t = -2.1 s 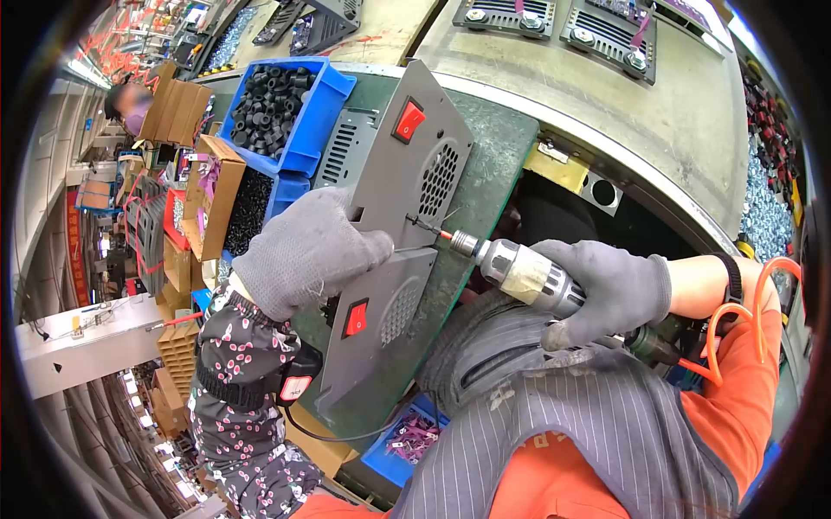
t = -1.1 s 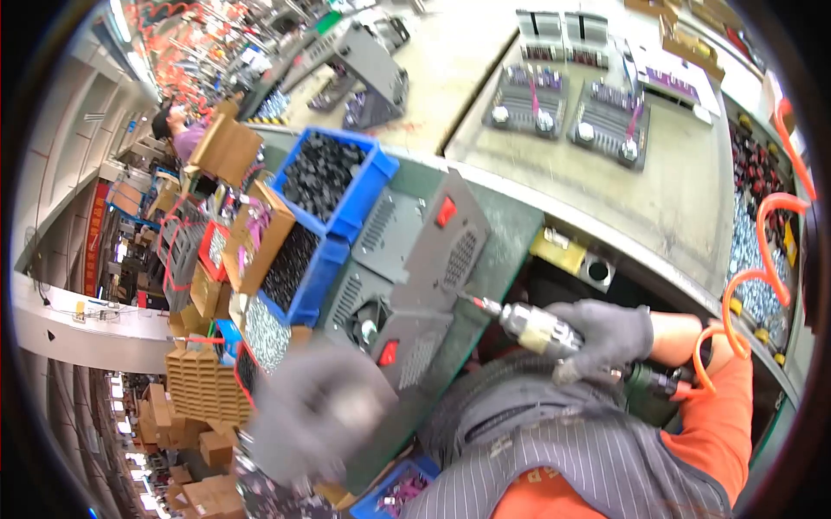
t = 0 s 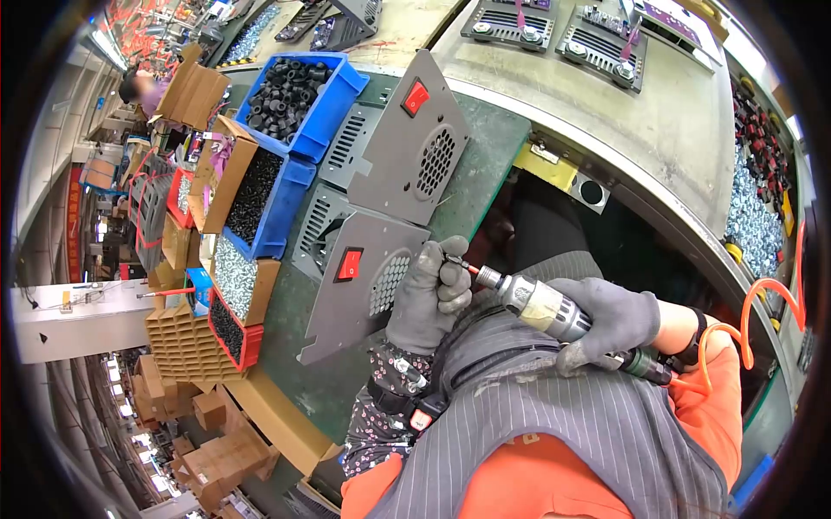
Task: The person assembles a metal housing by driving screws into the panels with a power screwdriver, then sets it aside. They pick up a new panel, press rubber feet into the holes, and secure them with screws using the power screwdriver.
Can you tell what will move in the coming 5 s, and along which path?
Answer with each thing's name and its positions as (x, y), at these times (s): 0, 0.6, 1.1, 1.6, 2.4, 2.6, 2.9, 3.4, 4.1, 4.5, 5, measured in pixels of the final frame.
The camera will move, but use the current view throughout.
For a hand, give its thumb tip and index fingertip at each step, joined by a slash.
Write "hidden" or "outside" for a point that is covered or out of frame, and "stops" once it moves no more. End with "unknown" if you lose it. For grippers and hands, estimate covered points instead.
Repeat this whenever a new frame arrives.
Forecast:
power screwdriver: (558, 315) (554, 273) (534, 252) (542, 256) (565, 296) (566, 305) (571, 307) (573, 305) (570, 213) (554, 195) (564, 203)
small black screw: (451, 258) (458, 216) (439, 201) hidden hidden hidden hidden hidden hidden hidden hidden
small black screw: hidden hidden hidden hidden (464, 237) (462, 252) (466, 253) (466, 259) (474, 157) (461, 146) hidden
left hand: (428, 245)/(461, 243) (472, 291)/(489, 312) (391, 176)/(354, 190) (385, 405)/(384, 396) (449, 254)/(465, 235) (444, 251)/(455, 235) (451, 259)/(457, 244) (450, 252)/(467, 242) (425, 280)/(417, 239) (379, 173)/(361, 175) (353, 254)/(362, 257)
right hand: (561, 363)/(535, 305) (555, 312)/(537, 269) (535, 283)/(516, 250) (545, 291)/(524, 254) (570, 347)/(546, 289) (570, 357)/(550, 303) (576, 357)/(555, 303) (584, 354)/(555, 303) (569, 246)/(551, 205) (557, 225)/(540, 193) (569, 237)/(551, 205)

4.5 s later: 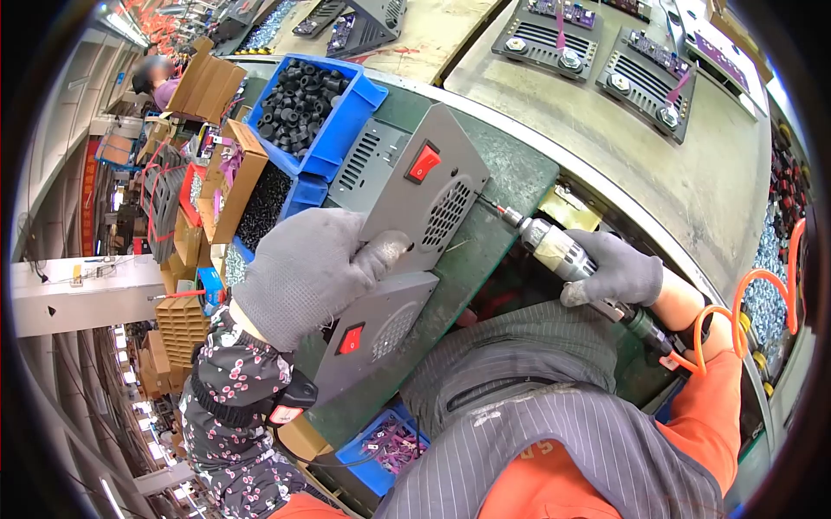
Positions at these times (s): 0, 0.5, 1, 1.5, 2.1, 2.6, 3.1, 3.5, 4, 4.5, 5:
power screwdriver: (571, 262) (580, 273) (537, 387) (513, 419) (513, 389) (492, 362) (499, 368) (502, 369) (484, 383) (495, 375) (500, 369)
gray metal housing with red switch: (371, 331) (371, 331) (371, 331) (371, 331) (365, 324) (346, 356) stops
black cooling fan: (340, 284) (340, 284) (340, 284) (340, 284) (340, 284) (340, 284) (333, 271) (374, 333) (371, 328) (367, 314) (366, 317)
small black screw: hidden hidden hidden (422, 363) (406, 308) hidden hidden hidden hidden hidden hidden
left hand: (385, 243)/(368, 235) (346, 409)/(357, 387) (414, 335)/(447, 330) (402, 353)/(440, 349) (396, 373)/(392, 359) (334, 332)/(316, 307) (343, 298)/(334, 298) (363, 326)/(374, 326) (357, 312)/(371, 319) (356, 327)/(367, 317) (349, 315)/(350, 300)
right hand: (567, 300)/(557, 254) (577, 313)/(567, 269) (533, 434)/(521, 378) (508, 460)/(500, 407) (507, 441)/(500, 371) (496, 427)/(490, 350) (495, 431)/(494, 350) (496, 430)/(506, 363) (471, 439)/(491, 365) (483, 437)/(500, 361) (491, 433)/(505, 363)

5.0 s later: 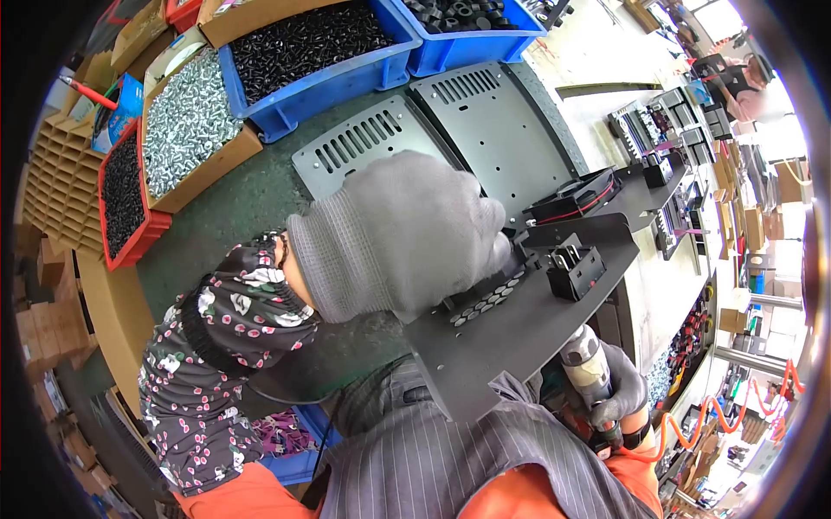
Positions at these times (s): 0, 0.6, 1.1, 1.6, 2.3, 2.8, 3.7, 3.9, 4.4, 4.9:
power screwdriver: (588, 370) (593, 376) (594, 365) (541, 403) (498, 421) (501, 425) (542, 411) stops
gray metal housing with red switch: (493, 331) (493, 331) (489, 311) (432, 240) (438, 244) (438, 244) (430, 233) (438, 237) (436, 239) (445, 245)
black cooling fan: (493, 275) (499, 276) (473, 299) hidden hidden hidden hidden hidden hidden hidden
small black screw: hidden hidden hidden hidden (372, 331) (377, 343) (472, 334) (452, 325) (457, 331) (456, 331)
left hand: (451, 258)/(462, 238) (510, 269)/(473, 285) (509, 267)/(487, 272) (334, 308)/(355, 283) (362, 353)/(376, 331) (385, 354)/(401, 351) (427, 312)/(413, 289) (430, 318)/(419, 297) (432, 317)/(422, 305) (392, 322)/(395, 284)
right hand: (598, 425)/(568, 366) (609, 425)/(571, 367) (596, 417)/(568, 351) (545, 448)/(523, 394) (496, 464)/(474, 409) (501, 469)/(475, 416) (542, 453)/(520, 400) (529, 457)/(516, 394) (539, 460)/(510, 404) (531, 456)/(522, 403)

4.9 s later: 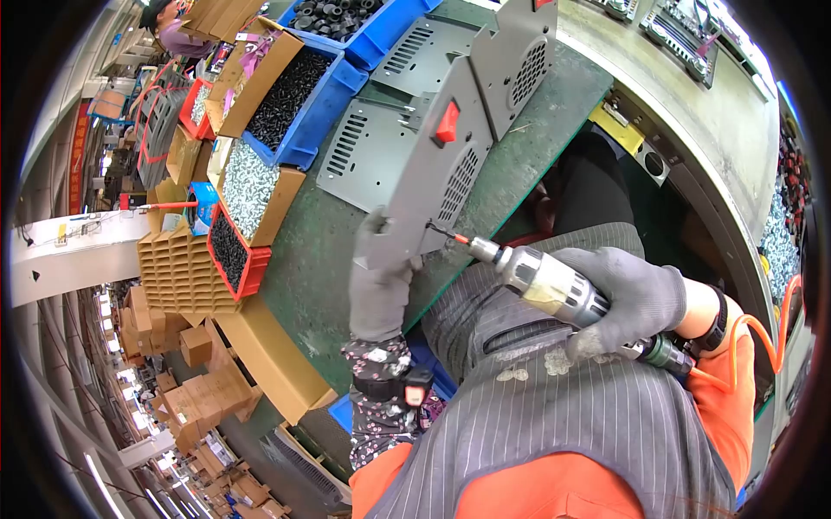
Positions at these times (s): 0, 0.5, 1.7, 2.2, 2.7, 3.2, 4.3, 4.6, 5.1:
power screwdriver: (566, 293) (544, 302) (529, 337) (531, 335) (540, 329) (551, 317) (558, 291) (528, 309) (548, 313)
small black screw: hidden hidden (423, 299) (430, 289) (429, 285) (426, 274) hidden hidden hidden
left hand: (407, 245)/(402, 216) (378, 261)/(392, 246) (398, 278)/(434, 278) (403, 281)/(441, 276) (401, 271)/(436, 268) (427, 268)/(465, 274) (365, 253)/(375, 250) (388, 267)/(410, 256) (418, 264)/(444, 267)
right hand: (570, 350)/(550, 287) (576, 368)/(546, 296) (543, 377)/(517, 329) (549, 379)/(517, 325) (554, 375)/(521, 325) (561, 372)/(531, 318) (558, 331)/(540, 286) (544, 360)/(517, 304) (556, 362)/(527, 308)

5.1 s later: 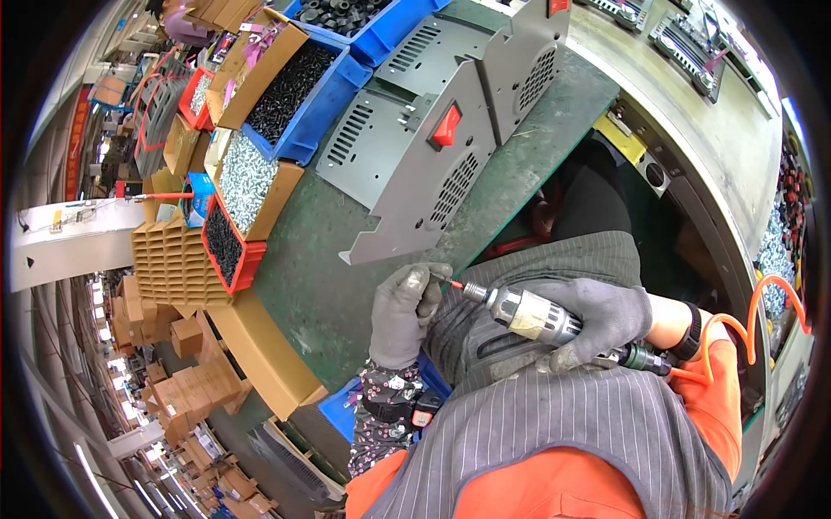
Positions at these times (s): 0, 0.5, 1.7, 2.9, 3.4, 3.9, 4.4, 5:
power screwdriver: (549, 322) (602, 258) (721, 228) (694, 159) stops
gray metal housing with red switch: (500, 65) (500, 65) (500, 65) (500, 65) outside (513, 96) (536, 87) (536, 87)
gray metal housing with red switch: (412, 166) (407, 183) (413, 178) (389, 156) (291, 237) (347, 231) (347, 245) (346, 253)
black cooling fan: hidden hidden hidden (438, 190) outside hidden hidden (280, 276)
left hand: (418, 266)/(444, 270) (406, 263)/(394, 249) (462, 194)/(470, 163) (393, 224)/(364, 168) (305, 279)/(298, 256) (309, 285)/(314, 275) (338, 270)/(302, 257) (344, 276)/(309, 259)
right hand: (553, 369)/(525, 314) (594, 306)/(570, 261) (713, 238)/(707, 242) (608, 57)/(607, 35) outside (523, 67)/outside (714, 88)/(710, 96) unknown

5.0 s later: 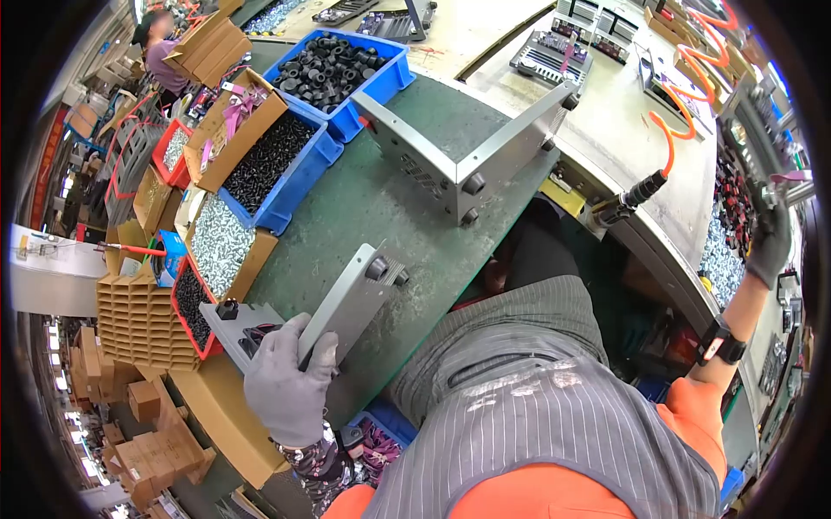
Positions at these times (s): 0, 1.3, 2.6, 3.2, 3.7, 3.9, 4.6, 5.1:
gray metal housing with red switch: (487, 162) (487, 162) (441, 167) (443, 172) (444, 169) (452, 179) (470, 161) (470, 161)
gray metal housing with red switch: (331, 318) (327, 295) (326, 324) stops
black vented panel with circuit board and purple strip: (760, 143) (333, 209) stops
black vented panel with circuit board and purple strip: (552, 60) (552, 60) (541, 44) (442, 68) (439, 84) stops
left hand: (339, 336)/(302, 322) (319, 318)/(268, 258) (413, 224)/(397, 168) (412, 226)/(395, 173) (376, 202)/(359, 127) (146, 227)/(148, 210) (198, 313)/(199, 311) (171, 312)/(173, 303)
right hand: (777, 198)/(771, 182) (379, 203)/(363, 152) (560, 45)/(564, 53) (477, 75)/(448, 52) (483, 60)/(469, 63) (544, 109)/(522, 103) (627, 267)/(619, 266) (616, 211)/(622, 211)

